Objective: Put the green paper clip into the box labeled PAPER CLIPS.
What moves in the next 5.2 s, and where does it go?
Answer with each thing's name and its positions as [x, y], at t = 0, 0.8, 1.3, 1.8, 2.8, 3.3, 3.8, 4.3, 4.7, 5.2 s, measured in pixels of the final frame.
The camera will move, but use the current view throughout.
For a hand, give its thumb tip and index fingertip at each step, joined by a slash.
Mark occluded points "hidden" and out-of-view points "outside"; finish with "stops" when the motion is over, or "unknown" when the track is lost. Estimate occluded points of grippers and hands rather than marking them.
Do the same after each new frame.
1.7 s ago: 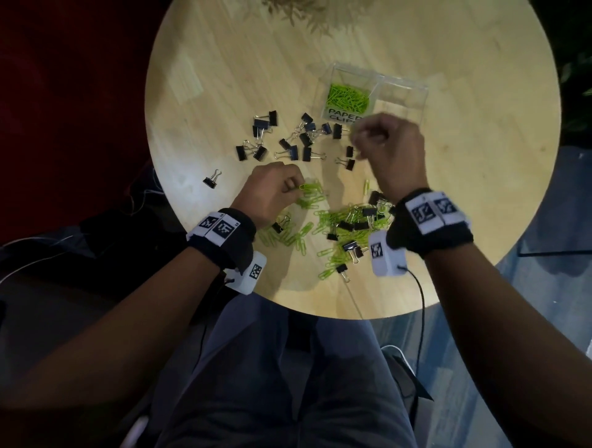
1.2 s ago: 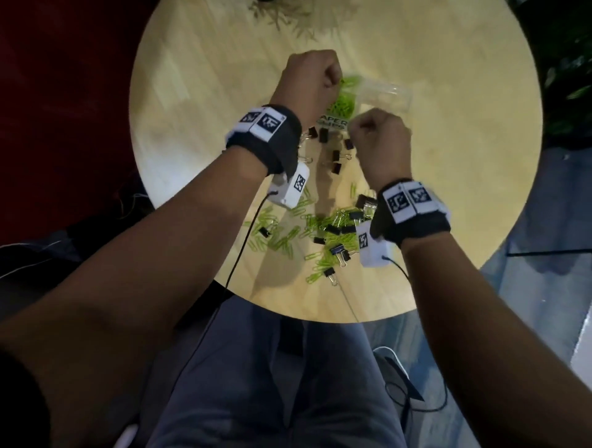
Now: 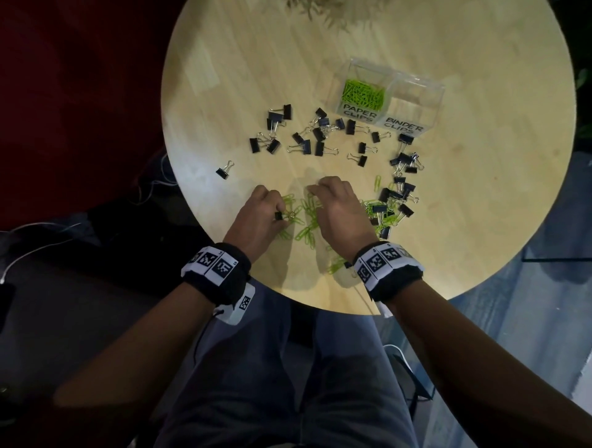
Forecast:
bunch of green paper clips: hidden [317, 217] [316, 206] [378, 97] hidden hidden hidden hidden hidden hidden
bunch of green paper clips: hidden [282, 217] [299, 206] [309, 186] hidden hidden hidden hidden hidden hidden
bunch of green paper clips: hidden hidden hidden hidden [309, 209] [307, 203] [312, 198] [330, 150] [373, 81] hidden
bunch of green paper clips: hidden hidden hidden hidden hidden [325, 197] [329, 199] [373, 83] hidden hidden
black binder clip: [278, 216] [272, 164] stops
left hand: [285, 225]/[281, 214] [285, 234]/[277, 189] [294, 215]/[296, 205] [308, 191]/[307, 188] [315, 198]/[300, 172] [310, 224]/[306, 196] [304, 208]/[312, 194] [339, 154]/[343, 139] [367, 89]/[380, 65] [346, 250]/[333, 237]
right hand: [326, 213]/[313, 190] [322, 215]/[322, 189] [326, 213]/[322, 208] [380, 103]/[375, 96] [349, 206]/[323, 180] [330, 210]/[327, 181] [333, 201]/[334, 201] [384, 88]/[372, 87] [368, 185]/[366, 174] [375, 228]/[378, 216]

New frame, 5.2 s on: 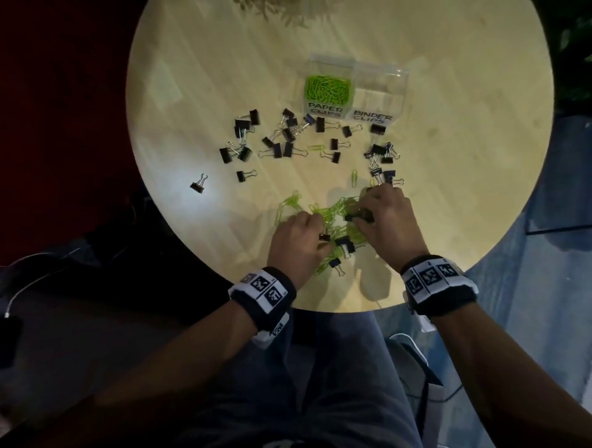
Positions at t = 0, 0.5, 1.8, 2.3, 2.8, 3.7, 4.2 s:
bunch of green paper clips: hidden [343, 214] [345, 111] hidden hidden hidden hidden
bunch of green paper clips: [290, 202] hidden [289, 217] [298, 208] [343, 69] hidden hidden
bunch of green paper clips: hidden hidden hidden hidden hidden [334, 214] [347, 67]
black binder clip: [324, 237] [297, 209] [262, 176] stops
left hand: [329, 250]/[315, 238] [298, 212]/[292, 210] [285, 243]/[292, 214] [292, 210]/[295, 208] [332, 71]/[336, 67] [317, 232]/[319, 216] [317, 204]/[323, 201]
right hand: [356, 224]/[358, 211] [352, 197]/[349, 179] [346, 108]/[344, 99] [324, 120]/[315, 112] [331, 187]/[326, 174] [340, 208]/[336, 208] [352, 77]/[348, 74]

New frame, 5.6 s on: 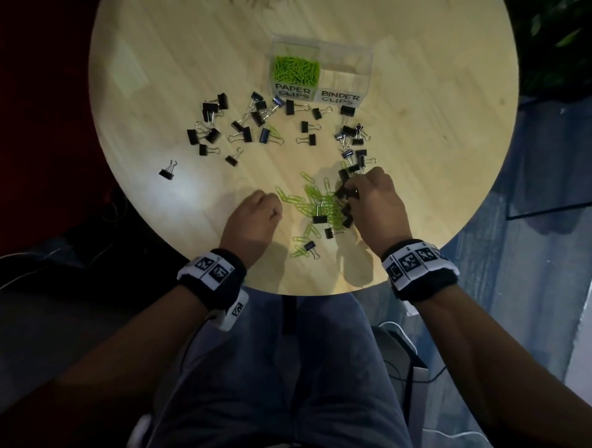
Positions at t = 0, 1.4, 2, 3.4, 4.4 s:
bunch of green paper clips: [328, 203] [322, 201] [319, 189] hidden hidden
bunch of green paper clips: hidden hidden hidden [306, 200] [317, 74]
bunch of green paper clips: hidden hidden hidden [293, 199] [284, 140]
left hand: [277, 215]/[275, 217] [305, 229]/[297, 187] [284, 195]/[287, 194] [288, 214]/[289, 192] [280, 145]/[285, 136]
right hand: [355, 201]/[350, 188] [323, 215]/[326, 192] [320, 190]/[320, 191] [311, 209]/[308, 201] [325, 81]/[315, 72]

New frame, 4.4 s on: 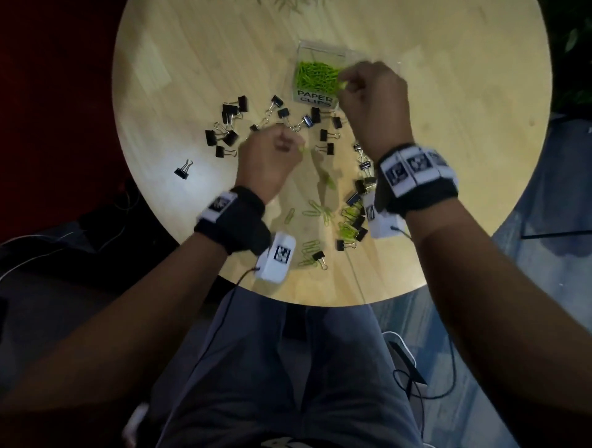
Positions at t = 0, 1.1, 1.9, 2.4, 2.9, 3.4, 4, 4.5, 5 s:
bunch of green paper clips: [310, 254] [310, 254] [310, 254] [313, 220] [315, 209] [318, 210] [320, 72] hidden hidden
bunch of green paper clips: hidden hidden [347, 230] [347, 230] [347, 228] [341, 223] [339, 77] hidden hidden
black binder clip: hidden hidden hidden hidden hidden hidden hidden [380, 197] [403, 194]
left hand: [298, 153]/[304, 145] [292, 219]/[288, 219] [311, 202]/[305, 191] [316, 229]/[312, 218] [311, 214]/[312, 206] [312, 212]/[307, 210] [310, 68]/[316, 74] [335, 178]/[339, 170] [352, 199]/[346, 186]
right hand: [349, 92]/[339, 82] [321, 215]/[315, 211] [344, 147]/[343, 140] [362, 229]/[365, 215] [349, 237]/[351, 221] [347, 229]/[345, 226] [343, 90]/[338, 89] [381, 163]/[382, 151] [409, 194]/[407, 189]

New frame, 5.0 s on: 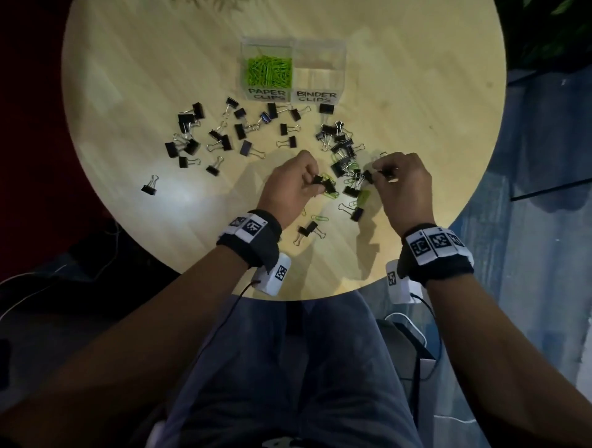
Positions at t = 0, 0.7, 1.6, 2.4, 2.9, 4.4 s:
bunch of green paper clips: [331, 193] [331, 193] [322, 187] [258, 60] hidden hidden
bunch of green paper clips: [364, 197] [364, 197] [345, 189] [273, 57] hidden hidden
left hand: [321, 188]/[313, 176] [323, 190]/[323, 177] [319, 189]/[314, 185] [249, 72]/[255, 54] [342, 162]/[344, 140] [274, 155]/[286, 148]
right hand: [376, 174]/[374, 169] [367, 181]/[370, 173] [348, 190]/[345, 185] [279, 60]/[276, 57] [351, 177]/[355, 158] [346, 158]/[345, 158]

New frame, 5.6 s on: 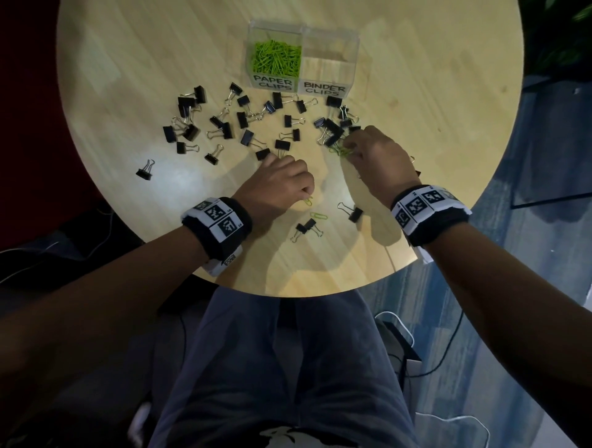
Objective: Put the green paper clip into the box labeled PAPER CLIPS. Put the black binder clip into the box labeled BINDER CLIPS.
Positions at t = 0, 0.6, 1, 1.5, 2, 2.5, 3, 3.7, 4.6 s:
bunch of green paper clips: [309, 200] [311, 198] [326, 217] [318, 202] [322, 210] [299, 137] [270, 44] hidden hidden
bunch of green paper clips: [341, 149] [346, 147] [350, 155] [355, 164] [347, 160] [336, 149] [288, 46] hidden hidden
left hand: [301, 195]/[303, 194] [307, 196]/[304, 196] [321, 217]/[315, 214] [312, 209]/[316, 199] [313, 212]/[312, 208] [315, 199]/[313, 201] [265, 45]/[269, 25] [287, 179]/[290, 161] [297, 161]/[296, 155]
right hand: [354, 154]/[348, 146] [357, 158]/[355, 159] [349, 148]/[344, 149] [374, 163]/[367, 162] [340, 170]/[356, 160] [343, 163]/[341, 165] [302, 41]/[294, 53] [333, 143]/[332, 149] [331, 144]/[336, 116]

